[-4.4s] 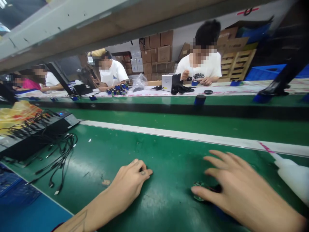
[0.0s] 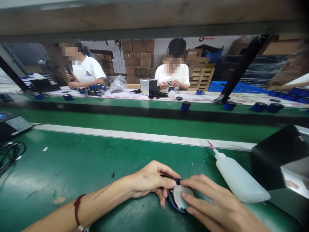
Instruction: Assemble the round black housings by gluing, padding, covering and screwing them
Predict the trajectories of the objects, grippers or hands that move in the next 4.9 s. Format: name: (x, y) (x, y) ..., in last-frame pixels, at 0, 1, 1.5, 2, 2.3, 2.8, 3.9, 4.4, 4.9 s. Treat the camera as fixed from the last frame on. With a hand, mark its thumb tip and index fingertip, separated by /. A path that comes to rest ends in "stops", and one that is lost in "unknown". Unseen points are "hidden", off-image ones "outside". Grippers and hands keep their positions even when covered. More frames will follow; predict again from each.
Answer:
round black housing with wired silver disc: (180, 197) (177, 197) (178, 197) (178, 198) (178, 196) (177, 194) hidden hidden (172, 194)
left hand: (180, 187)/(181, 181) (177, 176)/(183, 181) (170, 187)/(181, 184) (171, 183)/(182, 183) (176, 182)/(183, 181) (181, 196)/(182, 179) unknown

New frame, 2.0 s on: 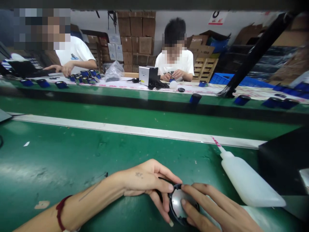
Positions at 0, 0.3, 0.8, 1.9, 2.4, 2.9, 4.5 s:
round black housing with wired silver disc: (182, 205) (182, 204) (182, 202) hidden hidden (174, 199) (180, 219)
left hand: (174, 188)/(186, 186) (181, 189)/(187, 185) (187, 205)/(185, 182) unknown
right hand: (203, 216)/(184, 206) (201, 211)/(184, 206) (201, 215)/(185, 206) outside unknown

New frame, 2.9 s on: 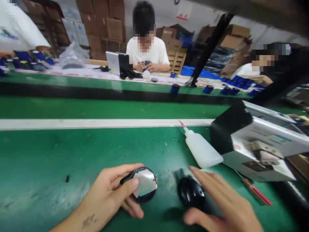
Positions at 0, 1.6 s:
round black housing with wired silver disc: (143, 184) (148, 199)
round black cover: (192, 193) (208, 192)
left hand: (147, 180)/(145, 167) (143, 192)/(148, 175)
right hand: (187, 207)/(190, 173) (228, 215)/(193, 174)

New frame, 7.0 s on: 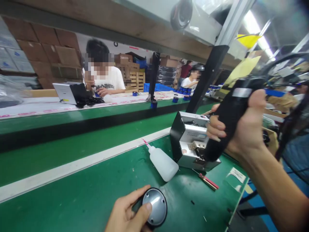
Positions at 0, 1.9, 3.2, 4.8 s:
round black housing with wired silver disc: (153, 209) hidden (153, 205) (141, 187)
round black cover: (155, 206) hidden (155, 202) (143, 182)
black electric screwdriver: (229, 117) (244, 126) outside hidden
right hand: (288, 84)/(221, 110) outside/(216, 115) unknown

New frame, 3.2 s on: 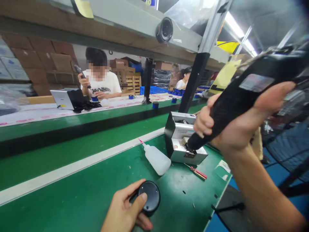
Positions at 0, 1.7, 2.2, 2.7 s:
round black housing with wired silver disc: (147, 199) (136, 185) hidden hidden
round black cover: (149, 196) (138, 180) hidden hidden
black electric screwdriver: (237, 100) hidden hidden (213, 172)
left hand: (150, 193)/(144, 184) (136, 169)/(133, 167) (116, 137)/(116, 137) (111, 164)/(113, 162)

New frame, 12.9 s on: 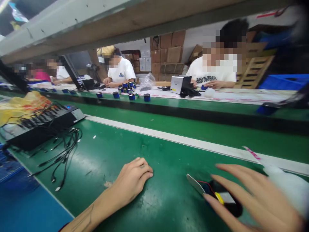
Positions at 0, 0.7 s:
left hand: (152, 173)/(155, 177) (199, 178)/(205, 184)

